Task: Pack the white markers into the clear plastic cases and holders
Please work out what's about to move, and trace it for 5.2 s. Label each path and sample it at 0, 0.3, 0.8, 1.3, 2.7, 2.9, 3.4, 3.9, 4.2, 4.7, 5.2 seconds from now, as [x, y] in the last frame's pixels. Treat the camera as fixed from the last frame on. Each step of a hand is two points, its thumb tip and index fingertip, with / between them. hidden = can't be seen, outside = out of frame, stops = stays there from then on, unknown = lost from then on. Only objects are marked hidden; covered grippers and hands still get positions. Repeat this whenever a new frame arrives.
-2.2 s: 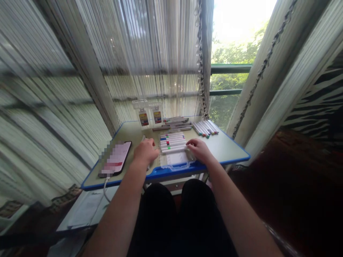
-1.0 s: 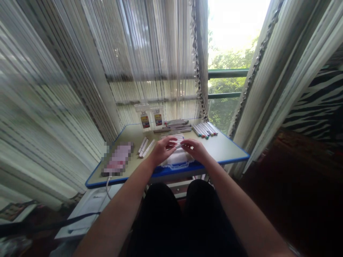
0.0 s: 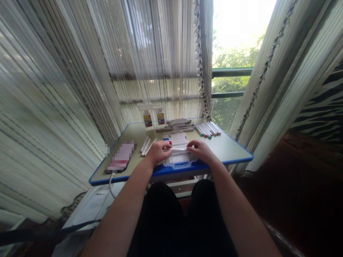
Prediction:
white marker: [151, 146] [151, 146] [151, 146] [151, 146] hidden hidden hidden [178, 145] [179, 152] [178, 155] [178, 155]
left hand: [171, 150]/[172, 150] [171, 151]/[172, 150] [170, 151]/[171, 152] [170, 152]/[171, 152] [162, 145]/[163, 142] [158, 147]/[158, 145] [156, 145]/[162, 142] [173, 148]/[173, 141] [176, 152]/[177, 149] [168, 151]/[170, 153] [171, 153]/[173, 155]
right hand: [188, 148]/[187, 148] [188, 148]/[186, 149] [188, 148]/[185, 147] [189, 149]/[185, 139] [187, 146]/[185, 144] [187, 145]/[185, 143] [188, 144]/[187, 143] [186, 147]/[183, 139] [186, 150]/[184, 149] [186, 152]/[183, 152] [188, 152]/[183, 152]

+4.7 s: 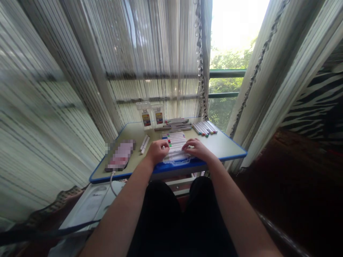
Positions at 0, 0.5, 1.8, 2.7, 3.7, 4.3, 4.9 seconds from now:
white marker: [145, 145] [145, 145] [145, 145] [145, 145] hidden [164, 138] [178, 148]
left hand: [167, 149]/[168, 151] [170, 151]/[172, 153] [170, 153]/[172, 154] [158, 145]/[162, 142] [153, 145]/[156, 142] [163, 142]/[164, 136] [172, 149]/[174, 148]
right hand: [184, 150]/[182, 150] [186, 150]/[182, 150] [186, 152]/[182, 151] [185, 149]/[182, 148] [186, 148]/[183, 147] [186, 147]/[183, 143] [185, 146]/[185, 145]

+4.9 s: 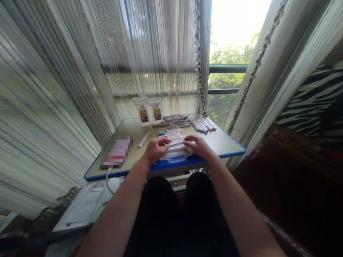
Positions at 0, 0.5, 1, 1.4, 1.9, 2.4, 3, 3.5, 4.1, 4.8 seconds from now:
white marker: [176, 144] [177, 151] [177, 151] [176, 153] [176, 152] [172, 152] stops
left hand: [170, 146]/[172, 144] [169, 150]/[170, 149] [171, 152]/[171, 151] [168, 149]/[170, 150] [167, 149]/[169, 151] [165, 150]/[171, 150] [162, 147]/[168, 146] [148, 143]/[148, 136] [146, 143]/[147, 141] [147, 143]/[148, 143]
right hand: [183, 142]/[183, 142] [184, 144]/[184, 146] [183, 148]/[182, 147] [183, 149]/[182, 147] [183, 149]/[182, 147] [182, 148]/[180, 145] [183, 147]/[179, 144] stops

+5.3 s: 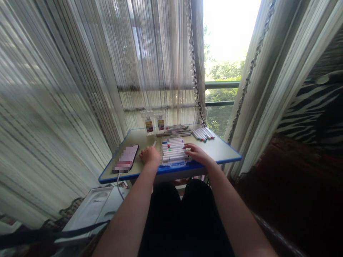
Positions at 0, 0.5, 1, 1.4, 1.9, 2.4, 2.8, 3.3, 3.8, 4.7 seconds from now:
white marker: [154, 145] [157, 140] [176, 148] [178, 148] [178, 145] [178, 146] [178, 146] [179, 146] [177, 151] [177, 159]
left hand: [154, 151]/[156, 151] [153, 147]/[156, 144] [168, 151]/[172, 148] [170, 151]/[171, 147] [168, 146]/[168, 146] [168, 145]/[169, 146] [168, 145]/[168, 148] [168, 146]/[169, 146] [166, 150]/[167, 152] [168, 156]/[168, 160]
right hand: [185, 152]/[183, 150] [186, 151]/[183, 150] [185, 151]/[184, 143] [188, 148]/[185, 147] [189, 146]/[189, 145] [190, 145]/[189, 145] [189, 145]/[189, 146] [190, 146]/[189, 144] [187, 149]/[187, 149] [187, 158]/[186, 158]

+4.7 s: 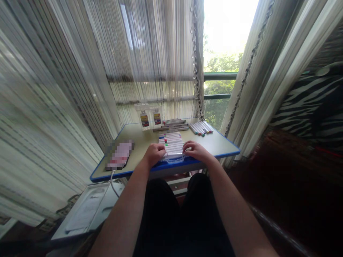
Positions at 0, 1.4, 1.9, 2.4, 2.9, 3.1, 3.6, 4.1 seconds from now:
left hand: [164, 152]/[164, 156] [159, 148]/[161, 147] [162, 147]/[164, 142] [162, 143]/[159, 139] unknown
right hand: [184, 153]/[183, 154] [186, 152]/[181, 147] [182, 154]/[179, 145] [180, 141]/[180, 138] [182, 137]/[180, 133] [182, 138]/[181, 132] [180, 135]/[179, 132] [185, 131]/[182, 133]

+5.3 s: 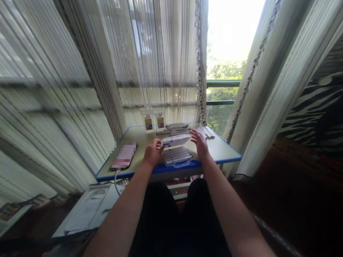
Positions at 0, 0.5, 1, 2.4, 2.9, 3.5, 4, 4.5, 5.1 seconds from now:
left hand: [164, 146]/[161, 145] [161, 155]/[162, 154] [159, 157]/[163, 156] [170, 157]/[169, 152] [170, 140]/[167, 138] [171, 140]/[167, 139] stops
right hand: [195, 134]/[190, 132] [189, 149]/[185, 148] [188, 152]/[184, 152] [188, 150]/[185, 141] [186, 140]/[185, 135] stops

